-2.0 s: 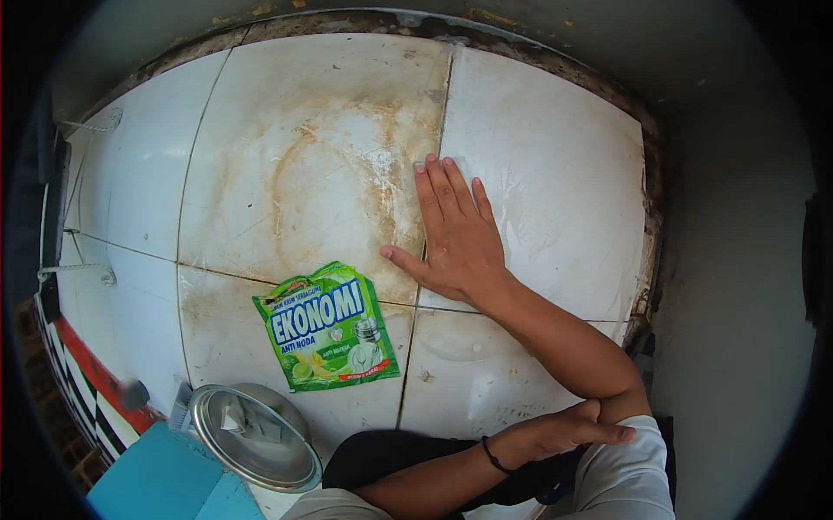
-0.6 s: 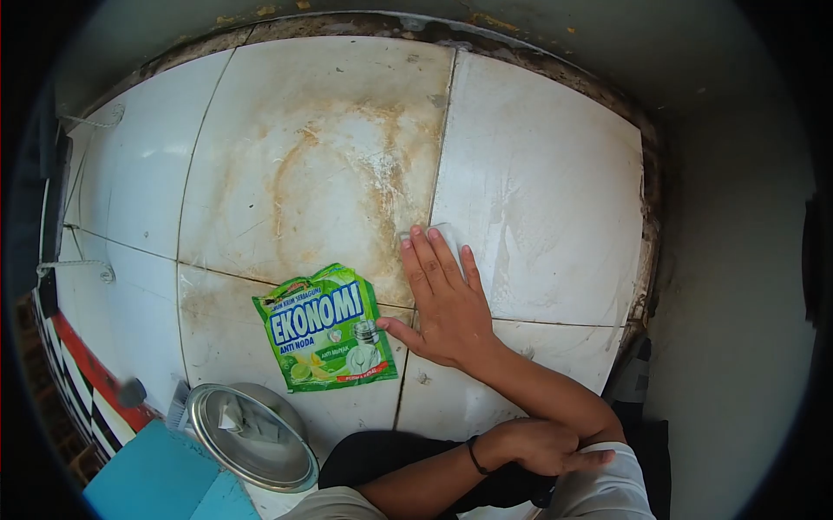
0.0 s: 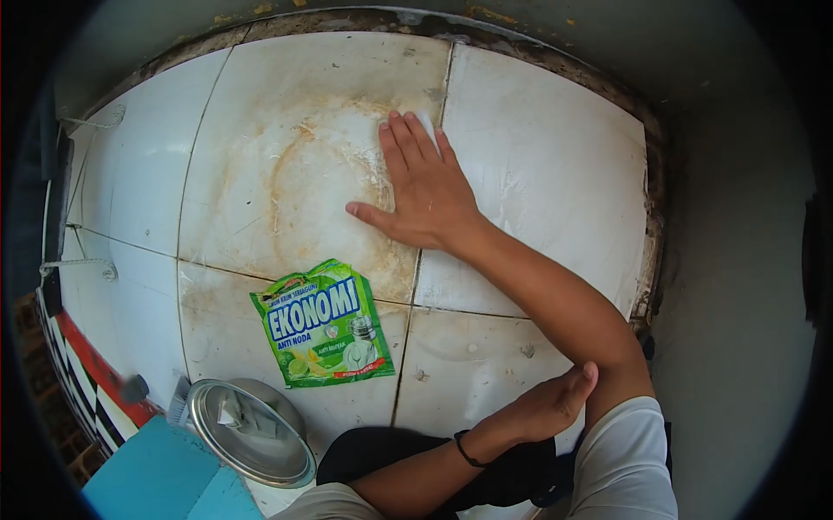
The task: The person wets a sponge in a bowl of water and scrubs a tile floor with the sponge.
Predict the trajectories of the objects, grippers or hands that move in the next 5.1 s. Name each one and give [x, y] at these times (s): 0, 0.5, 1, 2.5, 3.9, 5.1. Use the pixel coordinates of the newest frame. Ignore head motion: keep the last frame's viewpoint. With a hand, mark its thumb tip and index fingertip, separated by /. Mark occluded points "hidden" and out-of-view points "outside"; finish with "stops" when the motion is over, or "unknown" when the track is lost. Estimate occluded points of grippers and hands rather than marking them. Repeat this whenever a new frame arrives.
thin grey-white sponge: [414, 133] [443, 40] [410, 94] [599, 234] [634, 214] [634, 197]
left hand: [591, 358]/[589, 378] [531, 326]/[591, 322] [511, 344]/[612, 344] [583, 502]/[551, 458] [565, 493]/[559, 462] [572, 482]/[569, 455]
right hand: [355, 200]/[393, 120] [371, 77]/[413, 32] [356, 139]/[384, 78] [553, 259]/[595, 220] [593, 221]/[635, 196] [600, 207]/[636, 180]

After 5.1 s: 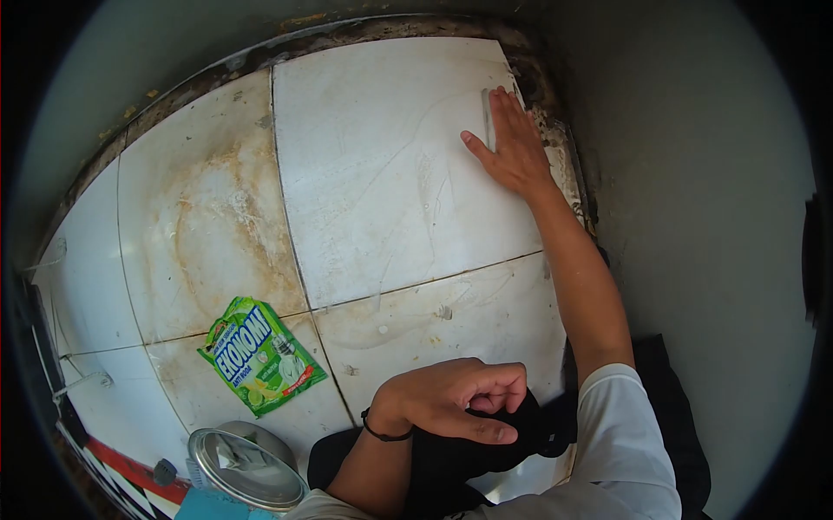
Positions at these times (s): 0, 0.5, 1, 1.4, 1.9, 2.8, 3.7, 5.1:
thin grey-white sponge: [498, 114] [447, 128] [483, 148] [465, 86] [463, 130] [463, 92] [471, 79] [440, 145]
left hand: [504, 446]/[503, 413] [511, 449]/[509, 414] [514, 453]/[518, 414] [514, 456]/[520, 409] [508, 463]/[523, 411] [502, 455]/[519, 403] [502, 453]/[518, 398] [518, 449]/[521, 401]
right hand: [463, 142]/[497, 97] [412, 172]/[443, 108] [447, 185]/[481, 125] [431, 112]/[466, 67] [425, 158]/[466, 106] [425, 113]/[466, 73] [434, 97]/[473, 62] [398, 182]/[439, 120]

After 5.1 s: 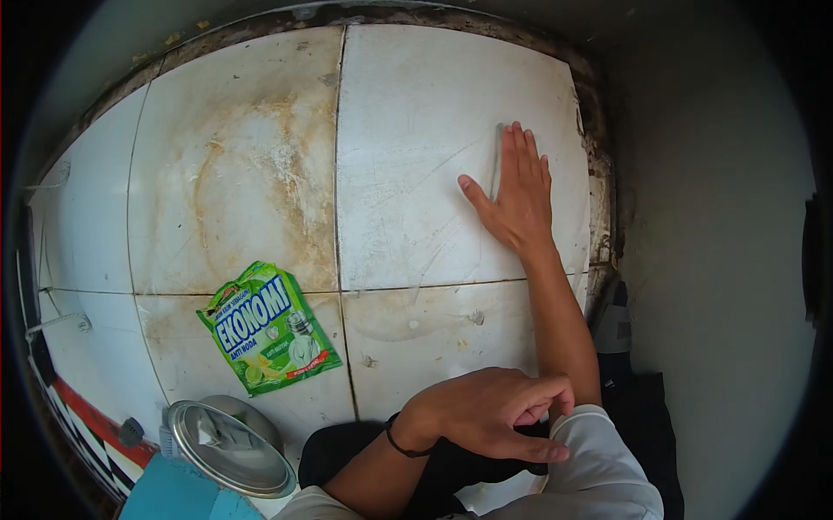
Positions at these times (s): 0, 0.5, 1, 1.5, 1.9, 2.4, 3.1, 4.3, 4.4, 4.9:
thin grey-white sponge: [510, 151] [501, 103] [439, 83] [410, 147] [364, 100] [363, 133] [361, 47] [486, 181] [491, 168] [541, 111]
left hand: [560, 459]/[557, 414] [545, 435]/[507, 411] [534, 455]/[506, 430] [528, 463]/[502, 446] [520, 424]/[505, 395] [551, 393]/[543, 354] outside/[494, 491] outside/[509, 480] outside/[508, 478] [406, 504]/[508, 461]
right hand: [460, 177]/[513, 126] [450, 121]/[504, 83] [384, 115]/[433, 63] [354, 200]/[401, 127] [311, 155]/[354, 84] [305, 187]/[354, 114] [307, 83]/[358, 35] [425, 208]/[484, 157] [436, 190]/[495, 142] [490, 109]/[543, 91]

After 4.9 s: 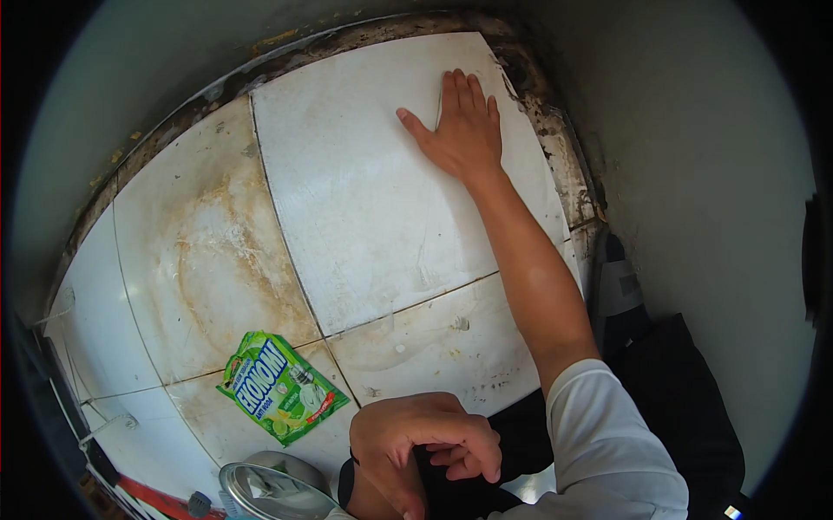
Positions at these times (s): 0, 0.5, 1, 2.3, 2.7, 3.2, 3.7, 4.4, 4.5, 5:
thin grey-white sponge: [456, 95] [467, 113] [470, 91] [495, 210] [492, 98] [543, 215] [319, 261] [538, 175] [512, 167] [304, 207]
left hand: outside/[480, 477] outside/[497, 471] outside/[487, 462] [402, 519]/[495, 455] [402, 513]/[500, 440] [516, 501]/[552, 434] [554, 486]/[556, 440] [567, 457]/[565, 422] [571, 457]/[562, 424] [528, 466]/[511, 427]
right hand: [402, 117]/[453, 73] [409, 139]/[460, 92] [412, 110]/[463, 71] [438, 246]/[486, 186] [442, 117]/[482, 77] [490, 261]/[527, 196] [296, 344]/[298, 258] [480, 204]/[523, 148] [456, 206]/[499, 143] [275, 284]/[282, 194]

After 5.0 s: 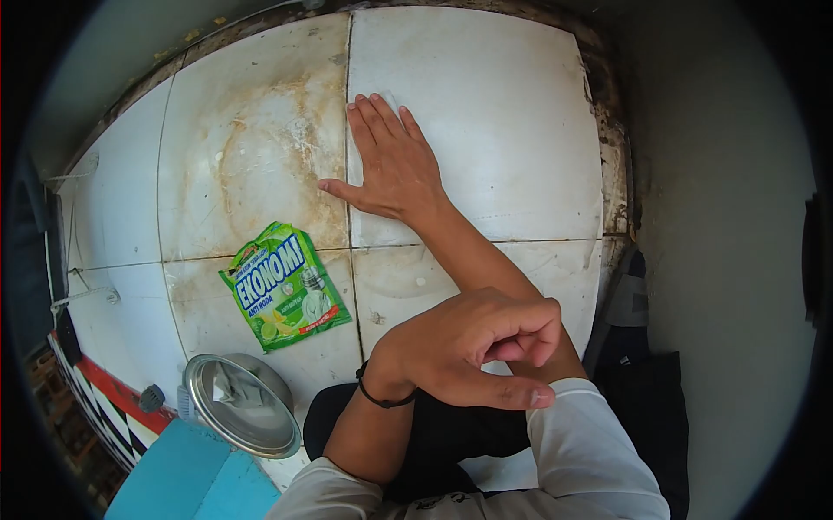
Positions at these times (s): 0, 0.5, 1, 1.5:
thin grey-white sponge: [380, 118] [584, 123] [389, 80] [521, 46]
left hand: [538, 409]/[529, 365] [553, 388]/[543, 356] [532, 406]/[531, 361] [529, 382]/[522, 347]
right hand: [326, 179]/[363, 102] [533, 131]/[580, 101] [336, 130]/[378, 63] [456, 61]/[498, 25]

